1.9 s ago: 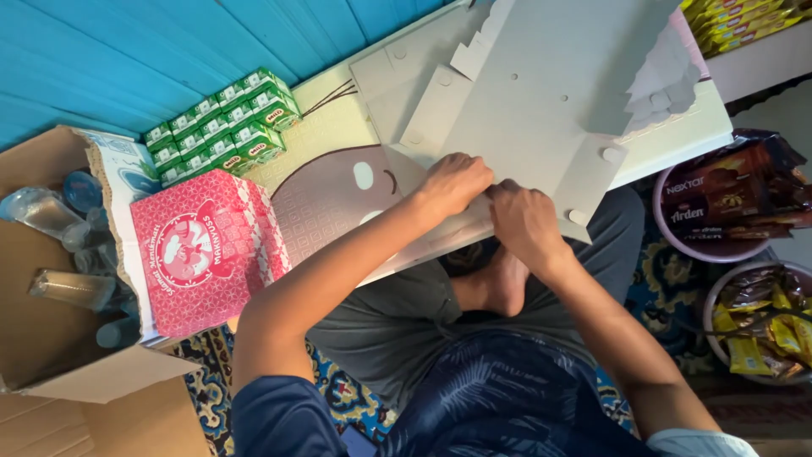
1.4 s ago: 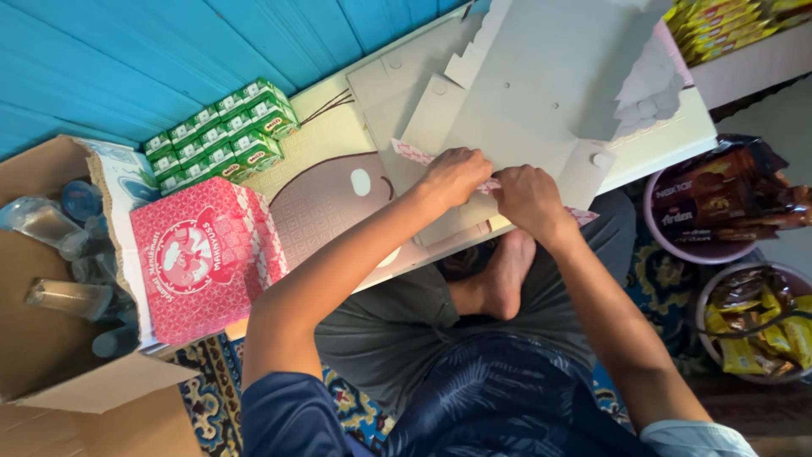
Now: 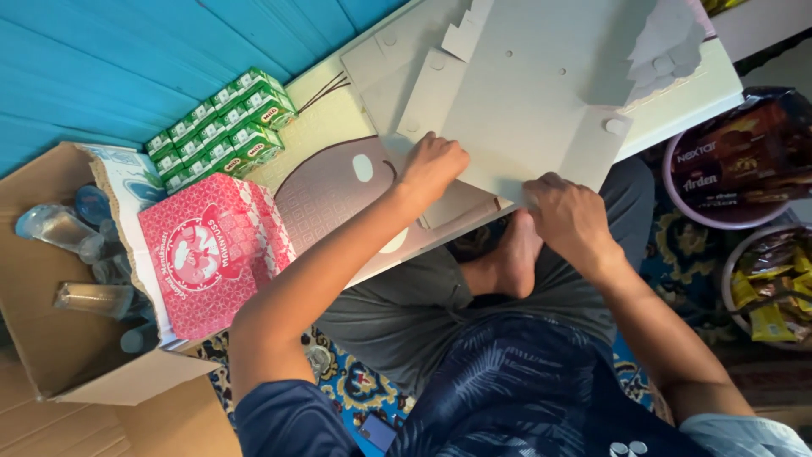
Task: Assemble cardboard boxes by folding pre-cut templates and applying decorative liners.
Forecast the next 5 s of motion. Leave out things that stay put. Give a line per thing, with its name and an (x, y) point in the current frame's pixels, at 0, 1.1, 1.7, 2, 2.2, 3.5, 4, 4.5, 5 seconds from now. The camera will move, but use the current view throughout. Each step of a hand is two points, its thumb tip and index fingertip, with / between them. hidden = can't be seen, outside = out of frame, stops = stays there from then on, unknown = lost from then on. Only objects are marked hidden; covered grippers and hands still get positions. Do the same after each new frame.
cardboard box template with pink printed outside: (533, 74) (540, 69) (538, 72) (513, 108) (486, 128) (474, 141) (473, 141) (476, 140) (467, 153)
left hand: (435, 174)/(450, 172) (462, 170)/(479, 164) (474, 168)/(495, 139) (419, 186)/(375, 151) (389, 196)/(336, 169) (403, 187)/(376, 160) (380, 224)/(354, 205) (377, 237)/(359, 223) (364, 238)/(347, 222)
right hand: (534, 214)/(528, 195) (519, 183)/(517, 177) (516, 180)/(511, 160) (449, 232)/(440, 195) (400, 244)/(401, 205) (384, 165)/(363, 130) (379, 168)/(363, 143) (382, 167)/(364, 143) (413, 156)/(395, 134)

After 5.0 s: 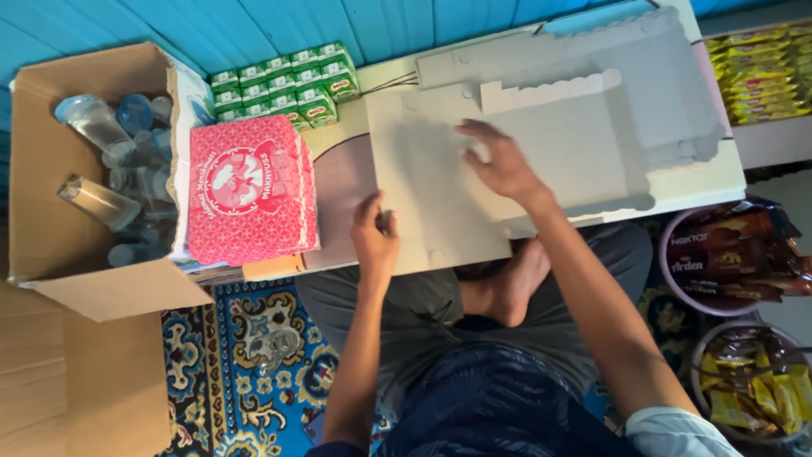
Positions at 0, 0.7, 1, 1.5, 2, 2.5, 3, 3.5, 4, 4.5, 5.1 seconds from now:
cardboard box template with pink printed outside: (510, 163) (508, 164) (506, 162) (498, 163) (499, 164) (499, 159) (497, 168) (497, 161) (477, 161) (493, 161) (501, 160)
left hand: (391, 215)/(381, 193) (522, 187)/(518, 152) (537, 189)/(525, 155) (521, 177)/(509, 144) (521, 177)/(512, 145) (520, 178)/(511, 144) (514, 150)/(504, 113) (511, 143)/(499, 108) (513, 144)/(501, 110) (512, 145)/(503, 109) (524, 185)/(510, 152)
right hand: (465, 149)/(456, 124) (659, 186)/(662, 170) (649, 189)/(665, 173) (630, 197)/(646, 177) (608, 190)/(639, 171) (595, 187)/(623, 165) (645, 137)/(637, 144) (611, 145)/(646, 157) (537, 165)/(545, 142) (595, 196)/(638, 152) (601, 205)/(642, 181)

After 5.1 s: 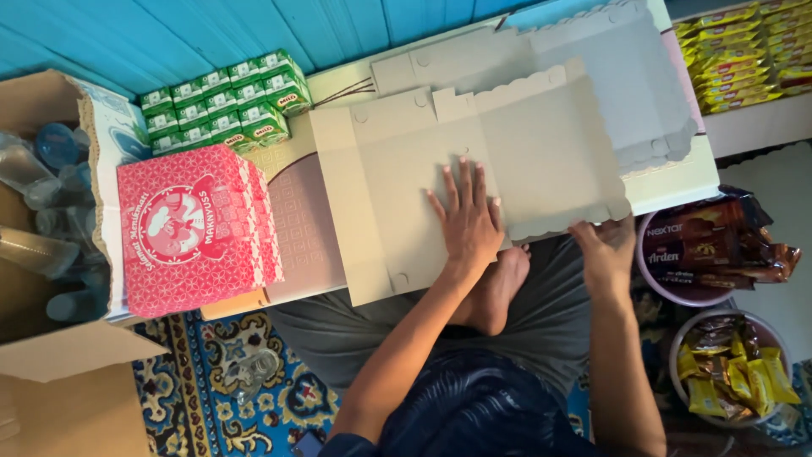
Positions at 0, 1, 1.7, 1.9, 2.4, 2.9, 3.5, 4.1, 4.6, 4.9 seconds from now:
cardboard box template with pink printed outside: (469, 175) (459, 182) (469, 188) (477, 189) (469, 192) (461, 193) (474, 194) (465, 196) (473, 186) (468, 184)
left hand: (495, 202)/(478, 167) (498, 202)/(481, 165) (487, 191)/(480, 157) (489, 184)/(483, 147) (490, 171)/(478, 132) (487, 173)/(479, 131) (493, 174)/(478, 135) (497, 221)/(481, 178) (498, 210)/(482, 168) (502, 214)/(490, 173)
right hand: (576, 218)/(616, 190) (521, 235)/(527, 210) (679, 176)/(610, 151) (651, 164)/(608, 139) (575, 176)/(576, 116) (531, 189)/(540, 116) (603, 217)/(603, 166) (535, 260)/(590, 181) (533, 244)/(551, 210) (523, 242)/(520, 227)

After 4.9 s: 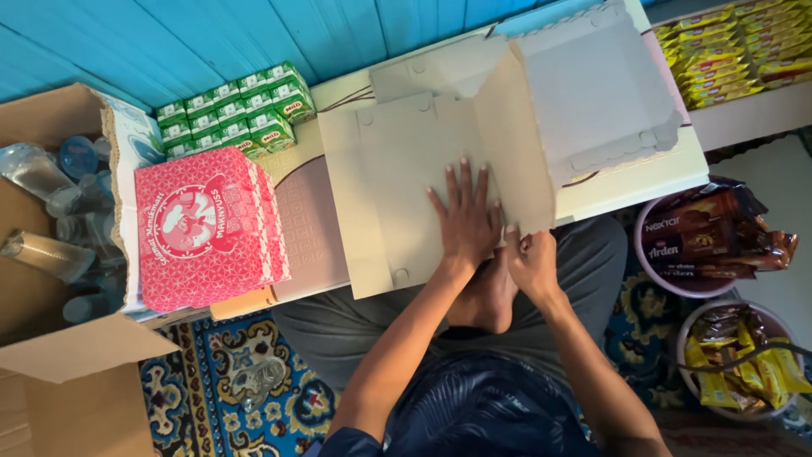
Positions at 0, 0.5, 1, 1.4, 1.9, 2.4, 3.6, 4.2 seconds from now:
left hand: (498, 206)/(484, 169) (497, 204)/(483, 168) (494, 176)/(474, 145) (491, 170)/(471, 137) (483, 162)/(469, 126) (483, 157)/(472, 118) (477, 163)/(472, 126) (498, 212)/(490, 175)
right hand: (520, 235)/(517, 221) (511, 234)/(513, 226) (600, 190)/(629, 149) (574, 187)/(587, 150) (556, 173)/(559, 131) (555, 128)/(556, 67) (527, 225)/(575, 159) (520, 224)/(556, 201)

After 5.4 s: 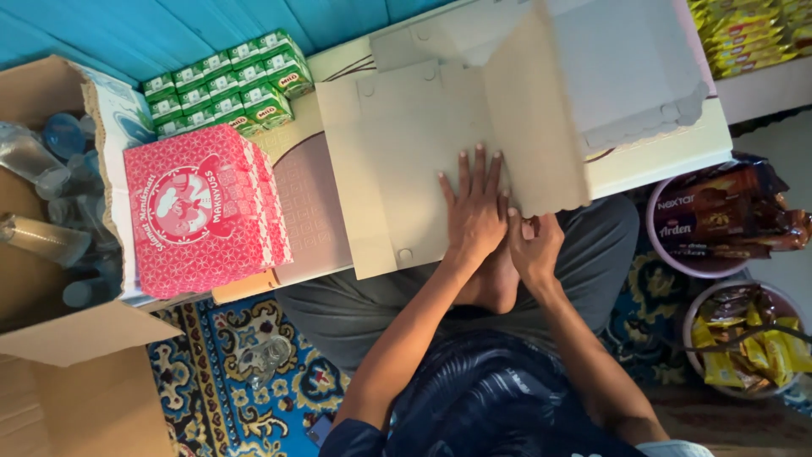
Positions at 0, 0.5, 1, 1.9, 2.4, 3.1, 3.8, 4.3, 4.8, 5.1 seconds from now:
cardboard box template with pink printed outside: (472, 155) (491, 120) (463, 113) (453, 120) (472, 146) (471, 149) (458, 126) stops
left hand: (505, 193)/(498, 155) (508, 219)/(495, 177) (388, 159)/(366, 126) (396, 113)/(363, 79) (395, 114)/(389, 111) (398, 118)/(396, 110) (393, 117)/(379, 108) (399, 118)/(393, 109) (388, 115)/(384, 99) (388, 116)/(386, 100)
right hand: (517, 212)/(523, 207) (582, 137)/(584, 141) (520, 55)/(528, 46) (492, 81)/(503, 44) (488, 89)/(495, 74) (498, 98)/(491, 78) (493, 78)/(512, 77) (494, 94)/(497, 79) (507, 91)/(509, 49) (470, 109)/(460, 30)

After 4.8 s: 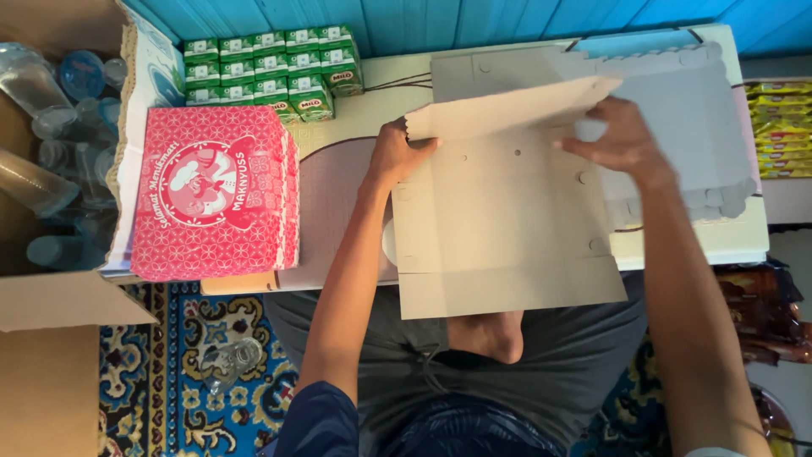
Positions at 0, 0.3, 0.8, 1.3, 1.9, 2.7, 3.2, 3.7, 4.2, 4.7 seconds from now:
cardboard box template with pink printed outside: (497, 171) (499, 173) (502, 194) (494, 177) (497, 179) (567, 168) (542, 176) (537, 179) (538, 181) (546, 181)
left hand: (435, 140)/(433, 123) (435, 141)/(436, 124) (447, 153)/(451, 139) (440, 147)/(427, 135) (429, 138)/(437, 126) (369, 94)/(379, 73) (393, 159)/(362, 136) (420, 173)/(395, 172) (456, 158)/(443, 164) (539, 142)/(511, 145)
right hand: (564, 146)/(575, 105) (536, 157)/(553, 76) (501, 194)/(480, 190) (513, 109)/(494, 115) (520, 139)/(504, 139) (693, 141)/(730, 127) (657, 162)/(709, 128) (534, 168)/(542, 131) stops

